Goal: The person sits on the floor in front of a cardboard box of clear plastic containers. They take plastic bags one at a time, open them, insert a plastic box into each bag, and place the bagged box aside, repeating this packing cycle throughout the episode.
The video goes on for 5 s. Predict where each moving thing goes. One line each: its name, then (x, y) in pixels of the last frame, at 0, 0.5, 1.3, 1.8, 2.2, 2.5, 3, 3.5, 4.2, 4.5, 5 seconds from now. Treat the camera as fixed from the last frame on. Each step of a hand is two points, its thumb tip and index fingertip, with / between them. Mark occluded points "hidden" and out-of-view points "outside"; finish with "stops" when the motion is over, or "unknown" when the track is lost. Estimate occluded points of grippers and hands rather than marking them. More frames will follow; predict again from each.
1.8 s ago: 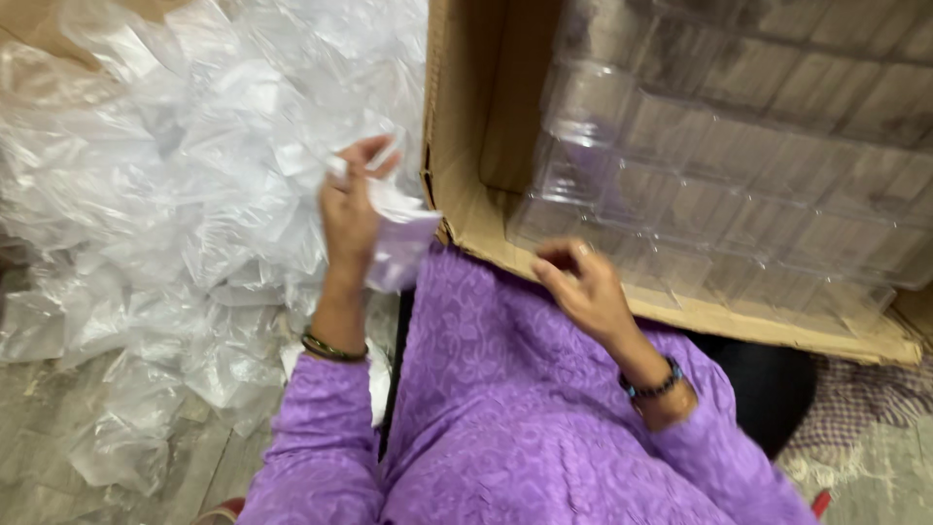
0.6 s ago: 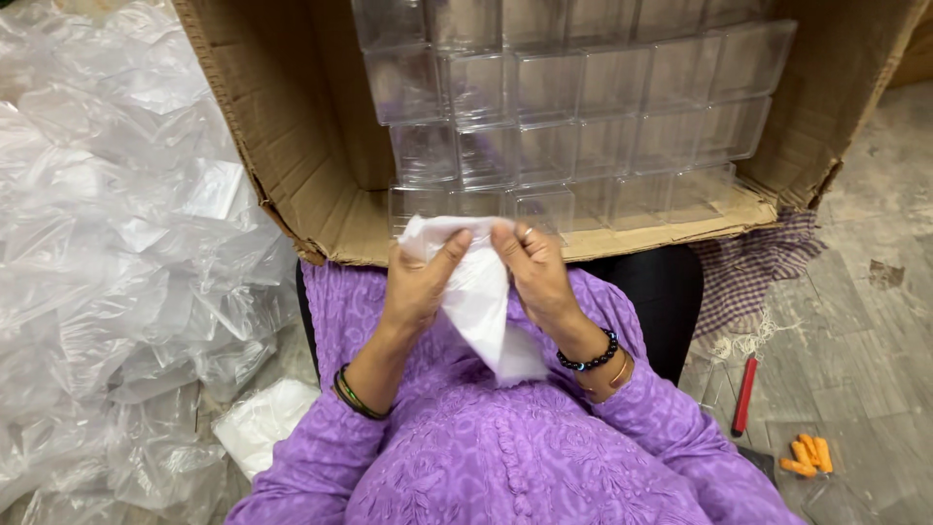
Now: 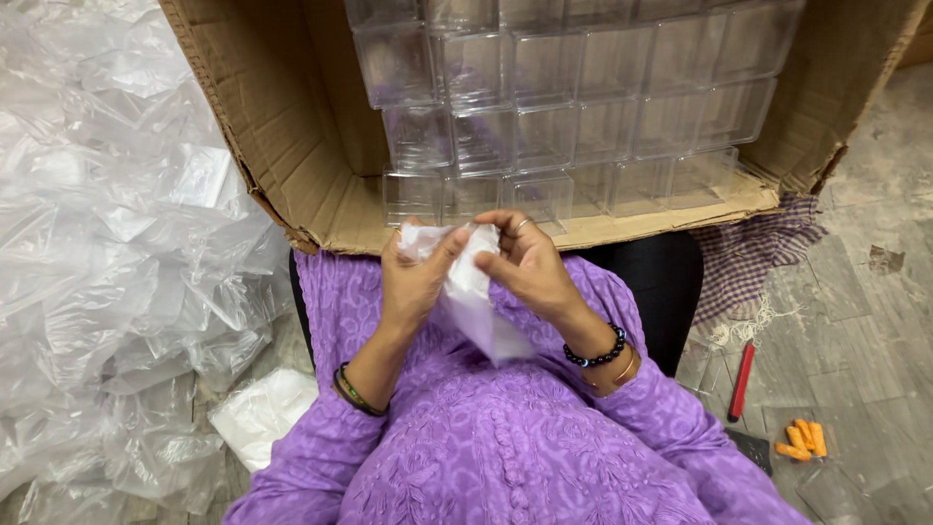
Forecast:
bunch of flat plastic bags: (469, 284) (467, 285) (474, 305) (451, 338) (502, 291) (488, 307) (428, 372) (240, 245) (408, 255) (437, 261) (355, 335)
clear plastic bag: hidden hidden (488, 284) (506, 278) (536, 206) (501, 218) (425, 283) (171, 126) hidden hidden hidden
clear plastic box: (539, 203) (539, 203) (539, 203) (539, 203) (541, 205) (505, 225) (422, 293) (168, 126) hidden hidden hidden
clear plastic bag: hidden hidden hidden hidden hidden hidden hidden hidden (398, 316) (422, 324) (416, 220)
left hand: (462, 234)/(448, 235) (467, 245)/(444, 250) (471, 243)/(470, 257) (455, 260)/(462, 259) (501, 182)/(510, 183) (480, 212)/(492, 212) (415, 303)/(445, 293) (165, 129)/(190, 170) (405, 206)/(404, 191) (436, 226)/(432, 215) (352, 205)/(370, 204)
right hand: (485, 256)/(486, 233) (490, 242)/(486, 240) (501, 240)/(495, 244) (561, 257)/(556, 245) (577, 181)/(574, 203) (552, 224)/(542, 203) (417, 251)/(405, 249) (414, 255)/(419, 251) (435, 203)/(431, 196) (463, 206)/(462, 213) (467, 162)/(464, 168)

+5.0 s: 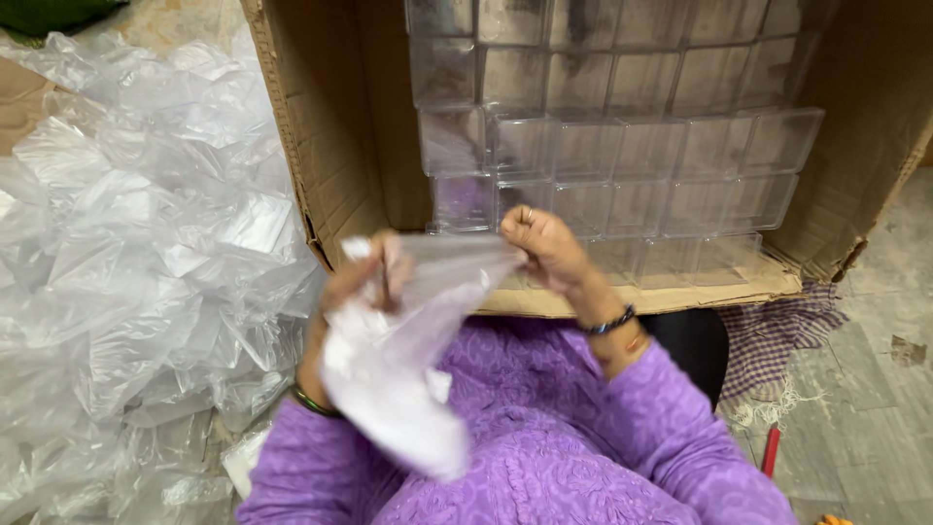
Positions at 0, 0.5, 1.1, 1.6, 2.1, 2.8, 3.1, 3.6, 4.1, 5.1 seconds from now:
bunch of flat plastic bags: (386, 386) (442, 238) (461, 362) (283, 287) (331, 242) (458, 307) (456, 311) (452, 325) stops
clear plastic bag: (452, 277) (431, 144) (477, 285) (253, 193) hidden hidden hidden hidden hidden hidden
clear plastic box: (453, 141) (453, 147) (473, 297) (252, 200) hidden hidden hidden hidden hidden hidden
clear plastic bag: hidden hidden hidden hidden hidden (466, 336) (468, 326) (458, 354) (437, 357) (419, 351)
left hand: (397, 260)/(413, 259) (420, 149)/(417, 151) (471, 274)/(488, 267) (191, 198)/(228, 204) (268, 196)/(297, 173) (449, 249)/(444, 243) (465, 245)/(461, 274) (481, 256)/(475, 262) (471, 244)/(476, 233) (480, 253)/(465, 280)
right hand: (504, 226)/(499, 231) (488, 107)/(491, 115) (514, 203)/(512, 209) (433, 262)/(439, 250) (437, 250)/(434, 230) (483, 238)/(481, 252) (499, 242)/(495, 252) (524, 240)/(520, 261) (519, 245)/(511, 255) (513, 250)/(509, 260)

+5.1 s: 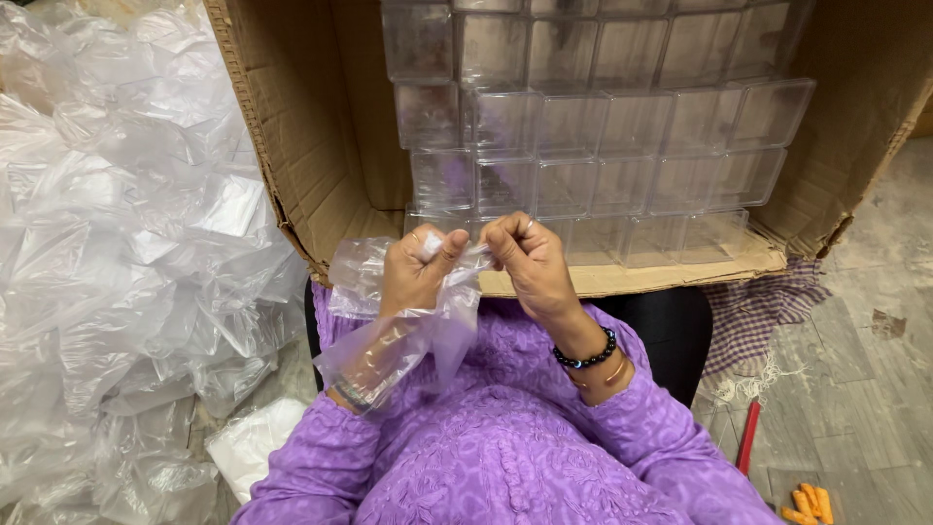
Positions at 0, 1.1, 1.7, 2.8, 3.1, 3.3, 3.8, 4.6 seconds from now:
bunch of flat plastic bags: (437, 306) (406, 275) (476, 252) (379, 412) (337, 331) (266, 229) (336, 231) (460, 314)
clear plastic bag: (401, 335) (448, 162) (464, 138) (430, 294) (301, 169) (193, 106) hidden hidden
clear plastic box: (429, 117) (429, 117) (442, 132) (421, 305) (285, 179) (187, 110) hidden hidden
left hand: (462, 234)/(448, 262) (427, 149)/(445, 149) (475, 165)/(486, 156) (352, 365)/(368, 317) (246, 232)/(265, 202) (169, 98)/(189, 141) (283, 189)/(291, 158) (476, 233)/(472, 247)
right hand: (496, 231)/(492, 241) (531, 159)/(533, 151) (560, 156)/(555, 163) (417, 283)/(418, 267) (438, 288)/(447, 276) (470, 292)/(476, 282) (446, 238)/(443, 228) (502, 234)/(498, 243)

